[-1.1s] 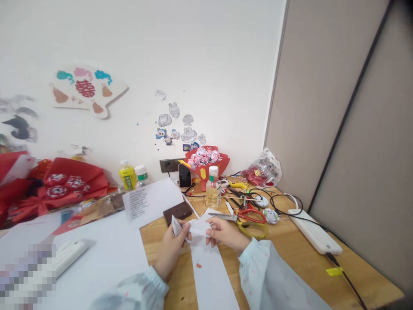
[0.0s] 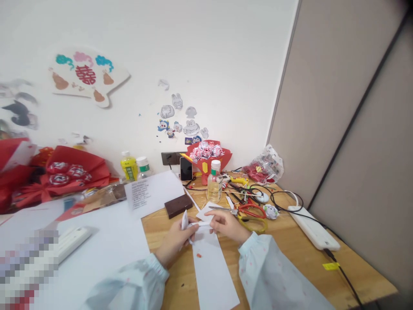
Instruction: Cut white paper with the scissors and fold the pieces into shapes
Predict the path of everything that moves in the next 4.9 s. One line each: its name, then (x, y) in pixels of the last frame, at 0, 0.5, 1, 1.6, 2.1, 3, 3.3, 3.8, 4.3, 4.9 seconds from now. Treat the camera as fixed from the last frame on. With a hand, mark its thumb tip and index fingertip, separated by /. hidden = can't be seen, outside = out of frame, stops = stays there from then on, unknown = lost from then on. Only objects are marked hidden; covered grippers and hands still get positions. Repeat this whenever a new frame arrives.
bundle of folded white paper: (185, 221) (188, 223) (188, 222) (183, 221) (183, 220) (178, 218) (177, 218) (186, 219) (191, 224) (192, 226)
right hand: (209, 224)/(203, 217) (205, 227)/(203, 228) (204, 226)/(206, 232) (208, 221)/(205, 227) (206, 229)/(202, 228) (201, 233)/(204, 236) (202, 230)/(206, 233) (203, 223)/(204, 229) (200, 233)/(204, 240) (202, 234)/(205, 242)

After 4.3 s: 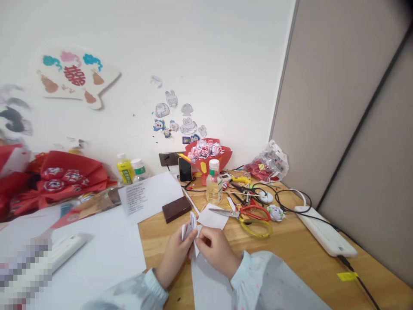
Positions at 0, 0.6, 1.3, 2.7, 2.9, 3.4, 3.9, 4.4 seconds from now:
bundle of folded white paper: (188, 230) (190, 232) (192, 231) (189, 233) (189, 233) (189, 233) (185, 236) (193, 237)
left hand: (199, 226)/(194, 234) (197, 225)/(195, 235) (198, 226)/(195, 237) (196, 224)/(193, 232) (192, 222)/(192, 231) (196, 224)/(196, 233) (182, 220)/(194, 228) (194, 226)/(192, 240)
right hand: (199, 239)/(203, 247) (200, 240)/(204, 249) (201, 240)/(205, 247) (199, 241)/(201, 247) (199, 242)/(202, 248) (199, 244)/(201, 251) (190, 246)/(194, 255) (198, 240)/(197, 235)

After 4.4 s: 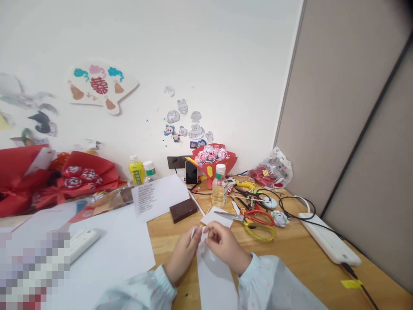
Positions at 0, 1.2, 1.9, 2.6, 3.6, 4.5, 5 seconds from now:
bundle of folded white paper: (200, 237) (203, 237) (205, 229) (206, 230) (211, 231) (207, 237) (205, 233)
left hand: (201, 225)/(199, 240) (207, 228)/(209, 247) (207, 234)/(210, 242) (204, 237)/(201, 241) (209, 235)/(201, 253) (210, 234)/(208, 249) (207, 233)/(205, 244)
right hand: (205, 240)/(204, 235) (206, 235)/(204, 233) (210, 224)/(210, 229) (211, 223)/(211, 228) (217, 216)/(219, 227) (212, 228)/(214, 234) (211, 228)/(212, 225)

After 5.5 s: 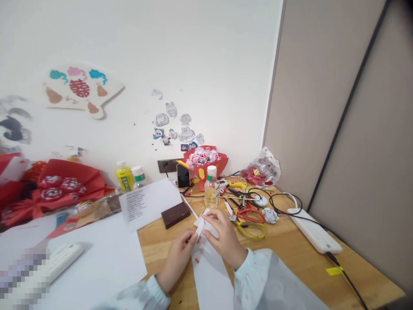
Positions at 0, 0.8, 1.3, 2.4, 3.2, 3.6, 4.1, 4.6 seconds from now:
bundle of folded white paper: (201, 227) (192, 231) stops
left hand: (201, 233)/(201, 242) (191, 238)/(194, 237) (195, 231)/(196, 241) (191, 228)/(198, 230) (195, 231)/(201, 229) (195, 231)/(199, 230) (191, 229)/(196, 227) (194, 231)/(198, 230)
right hand: (205, 230)/(201, 217) (195, 258)/(181, 244) (209, 229)/(201, 226) (198, 242)/(199, 240) (191, 256)/(194, 240) (186, 256)/(201, 249) (194, 247)/(192, 237) (199, 243)/(195, 235)

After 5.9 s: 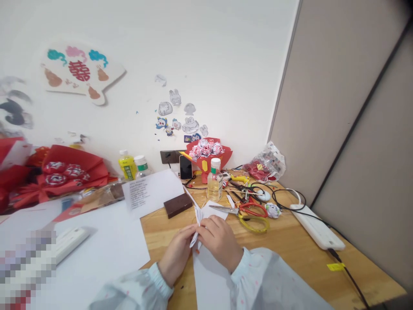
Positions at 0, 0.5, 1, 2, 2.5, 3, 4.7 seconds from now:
bundle of folded white paper: (197, 227) (199, 227) (200, 227) (194, 225) (200, 226) (204, 226) (188, 217)
left hand: (201, 228)/(201, 233) (201, 231)/(201, 234) (202, 227)/(204, 233) (197, 225)/(202, 227) (202, 227)/(204, 235) (209, 235)/(210, 239) (194, 222)/(193, 222)
right hand: (198, 233)/(195, 233) (199, 230)/(198, 234) (202, 229)/(204, 221) (201, 239)/(200, 228) (205, 230)/(204, 215) (208, 223)/(204, 211) (186, 210)/(183, 208)

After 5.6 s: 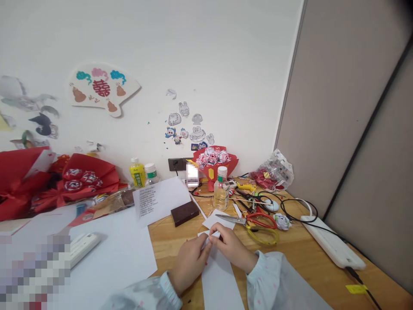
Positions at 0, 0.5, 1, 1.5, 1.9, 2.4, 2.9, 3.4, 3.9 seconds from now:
left hand: (210, 243)/(210, 252) (207, 242)/(210, 244) (209, 236)/(208, 245) (209, 235)/(212, 248) (209, 238)/(211, 249) (212, 236)/(212, 248) (208, 233)/(209, 247) (214, 236)/(210, 253) (206, 240)/(209, 248)
right hand: (211, 238)/(209, 237) (211, 229)/(212, 234) (216, 222)/(217, 226) (212, 229)/(211, 226) (212, 228)/(210, 228) (211, 230)/(208, 228) (210, 230)/(208, 227) (210, 230)/(213, 233) (210, 232)/(212, 236)

